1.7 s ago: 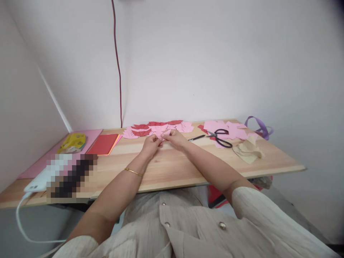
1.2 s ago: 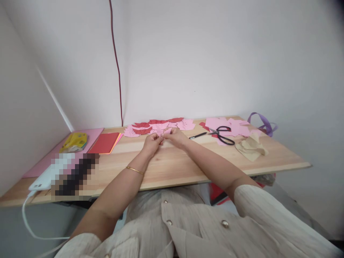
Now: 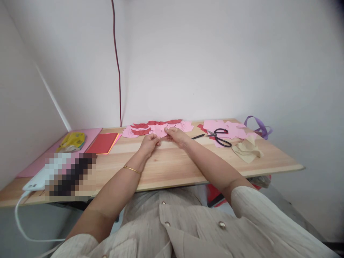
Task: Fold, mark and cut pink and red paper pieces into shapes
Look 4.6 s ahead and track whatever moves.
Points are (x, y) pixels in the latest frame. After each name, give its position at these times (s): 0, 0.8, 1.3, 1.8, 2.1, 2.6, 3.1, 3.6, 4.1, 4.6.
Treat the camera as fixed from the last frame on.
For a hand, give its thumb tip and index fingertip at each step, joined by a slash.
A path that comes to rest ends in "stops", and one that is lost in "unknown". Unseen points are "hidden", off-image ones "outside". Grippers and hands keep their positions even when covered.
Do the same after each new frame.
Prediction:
right hand: (164, 130)/(167, 134) (162, 136)/(162, 136) (169, 125)/(170, 129) (162, 134)/(166, 138) (163, 133)/(164, 134) (162, 135)/(166, 139) (163, 131)/(164, 132) (161, 136)/(162, 136) (168, 125)/(168, 127) (164, 129)/(164, 129)

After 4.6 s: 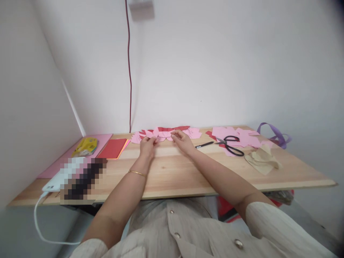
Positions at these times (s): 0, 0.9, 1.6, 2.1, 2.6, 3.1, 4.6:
right hand: (171, 136)/(171, 136) (168, 142)/(169, 143) stops

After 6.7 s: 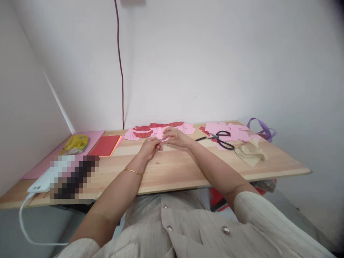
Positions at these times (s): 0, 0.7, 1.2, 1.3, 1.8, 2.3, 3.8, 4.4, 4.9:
right hand: (166, 142)/(164, 140) (167, 139)/(167, 138) (166, 138)/(167, 134) (166, 138)/(167, 134) (174, 128)/(176, 126) (162, 136)/(163, 139) (165, 138)/(164, 136) (166, 140)/(165, 138) (165, 137)/(164, 137)

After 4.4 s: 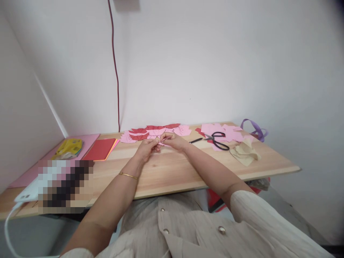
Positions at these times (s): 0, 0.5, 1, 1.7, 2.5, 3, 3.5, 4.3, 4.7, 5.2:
small pink paper cutout: (161, 140) (162, 138) (159, 136) (159, 139) (158, 139) (159, 140) (156, 138) (155, 137) (153, 138) (156, 139)
left hand: (159, 140)/(159, 143) (161, 142)/(159, 144) (159, 138)/(158, 140) (162, 142)/(161, 144) (161, 141)/(158, 142) (160, 140)/(156, 142) (158, 139)/(155, 141) (155, 137)/(153, 140) (152, 134)/(151, 140) (156, 138)/(153, 143)
right hand: (162, 142)/(161, 141) (161, 139)/(160, 140) (158, 138)/(159, 138) (159, 138)/(162, 139) (159, 138)/(163, 141) (159, 141)/(163, 144) (158, 141)/(161, 145) (154, 142)/(155, 146) (154, 143)/(155, 146) (156, 142)/(159, 144)

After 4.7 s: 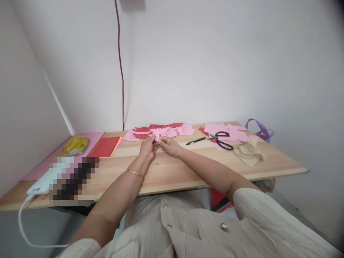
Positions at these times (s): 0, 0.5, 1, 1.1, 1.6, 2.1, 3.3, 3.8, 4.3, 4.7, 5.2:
left hand: (156, 133)/(155, 139) (160, 137)/(156, 142) (163, 139)/(159, 143) (164, 139)/(159, 143) (160, 137)/(157, 140) (161, 138)/(157, 141) (153, 132)/(152, 136) (160, 136)/(157, 140) (163, 139)/(160, 143) stops
right hand: (157, 141)/(158, 145) (160, 140)/(163, 143) (162, 137)/(164, 140) (163, 135)/(165, 139) (160, 141)/(162, 144) (159, 142)/(161, 145) (159, 142)/(163, 145) (159, 141)/(163, 145) (162, 137)/(164, 139) stops

